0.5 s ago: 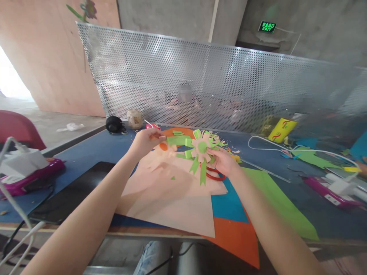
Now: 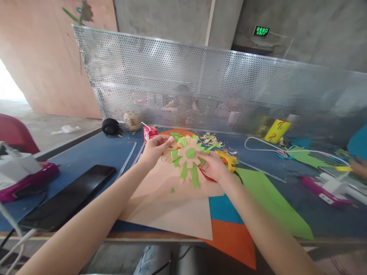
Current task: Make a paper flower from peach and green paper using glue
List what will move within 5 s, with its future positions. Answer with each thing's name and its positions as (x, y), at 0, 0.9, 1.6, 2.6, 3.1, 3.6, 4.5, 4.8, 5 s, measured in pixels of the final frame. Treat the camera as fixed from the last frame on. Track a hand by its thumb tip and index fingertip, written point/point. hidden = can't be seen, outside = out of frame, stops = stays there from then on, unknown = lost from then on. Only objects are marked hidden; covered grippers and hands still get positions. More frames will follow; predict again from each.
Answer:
paper flower with green center: (190, 154) (196, 147) (195, 149) (200, 144) (196, 146) (200, 143) (190, 150) (189, 155) (189, 155)
paper flower with orange center: (170, 147) (174, 142) (171, 142) (173, 143) (175, 144) (171, 146) (165, 170) stops
left hand: (174, 139)/(173, 139) (170, 146)/(166, 143) (168, 145)/(165, 142) (170, 147)/(166, 143) (172, 149)/(168, 145) (168, 147)/(165, 144) (179, 154)/(179, 149) (183, 156)/(182, 155) (185, 156)/(183, 156)
right hand: (197, 154)/(198, 152) (209, 149)/(207, 146) (208, 146)/(207, 146) (208, 151)/(209, 143) (204, 153)/(206, 146) (207, 151)/(211, 141) (201, 153)/(202, 146) (194, 156)/(196, 153) (193, 158)/(195, 155)

